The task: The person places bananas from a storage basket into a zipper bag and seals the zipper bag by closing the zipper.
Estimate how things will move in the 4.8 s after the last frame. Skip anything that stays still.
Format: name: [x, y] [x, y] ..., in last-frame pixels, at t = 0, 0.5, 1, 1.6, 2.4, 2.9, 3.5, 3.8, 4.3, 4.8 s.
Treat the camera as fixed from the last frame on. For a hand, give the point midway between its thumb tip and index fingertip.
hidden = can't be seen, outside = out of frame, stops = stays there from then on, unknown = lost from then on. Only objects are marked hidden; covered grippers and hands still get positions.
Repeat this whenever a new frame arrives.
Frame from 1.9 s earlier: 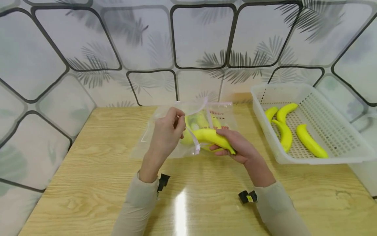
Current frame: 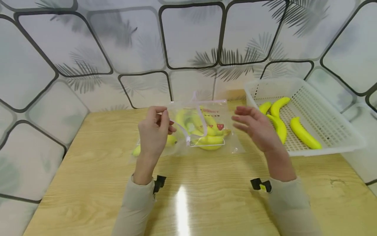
yellow banana: [280, 128] [280, 128] [280, 126] [286, 108] [265, 100] [239, 109] [218, 120] [212, 123] [206, 130] [199, 132]
right hand: [237, 114] [277, 131] [275, 136] [287, 121] [269, 103] [247, 110] [226, 122] [221, 125] [214, 131] [210, 132]

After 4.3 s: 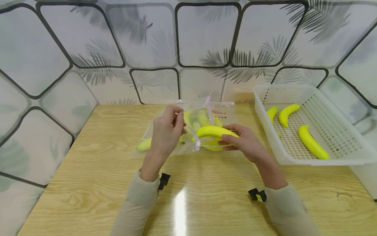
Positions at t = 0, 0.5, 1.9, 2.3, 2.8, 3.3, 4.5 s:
yellow banana: [214, 131] [207, 132] [204, 132] [203, 132] [200, 132] [195, 130] [169, 126]
left hand: [183, 114] [185, 114] [183, 113] [183, 113] [183, 113] [185, 113] [167, 105]
right hand: [221, 133] [217, 132] [216, 132] [215, 131] [215, 132] [213, 131] [203, 122]

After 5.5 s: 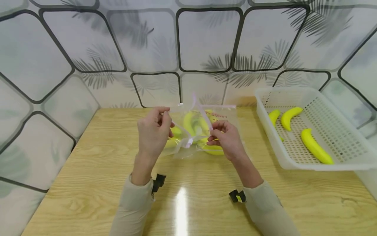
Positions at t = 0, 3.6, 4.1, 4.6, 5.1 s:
yellow banana: [315, 147] hidden [281, 90] [246, 111] [220, 123]

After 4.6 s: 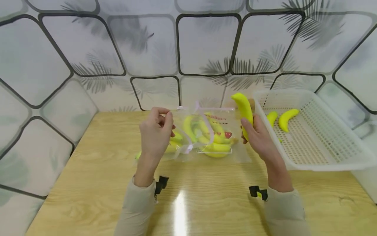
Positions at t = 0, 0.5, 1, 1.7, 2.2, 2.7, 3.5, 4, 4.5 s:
yellow banana: [246, 113] [221, 125] [210, 131] [210, 134] [208, 137] [206, 137] [165, 145] stops
right hand: [242, 119] [224, 133] [213, 132] [215, 134] [214, 135] [215, 134] [212, 137] stops

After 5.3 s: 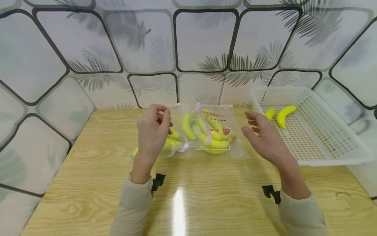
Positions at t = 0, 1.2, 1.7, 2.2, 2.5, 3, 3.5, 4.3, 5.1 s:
yellow banana: [269, 115] [269, 115] [269, 115] [271, 118] [276, 112] [282, 99] [282, 95] [246, 106] [211, 116]

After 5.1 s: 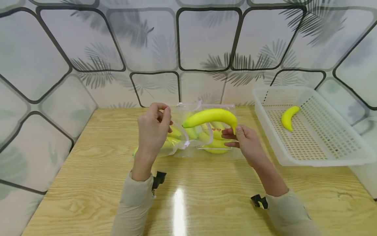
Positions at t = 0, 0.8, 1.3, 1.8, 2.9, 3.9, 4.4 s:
clear zipper bag: [176, 132] [174, 132] [175, 132] [175, 132] [174, 132] [156, 117] [156, 121]
yellow banana: [213, 115] [200, 118] [199, 120] [195, 123] [187, 131] [159, 122] [160, 124]
left hand: [169, 110] [169, 110] [170, 111] [171, 111] [172, 111] [137, 87] [137, 89]
right hand: [230, 129] [219, 131] [216, 131] [214, 133] [207, 136] [178, 97] [184, 100]

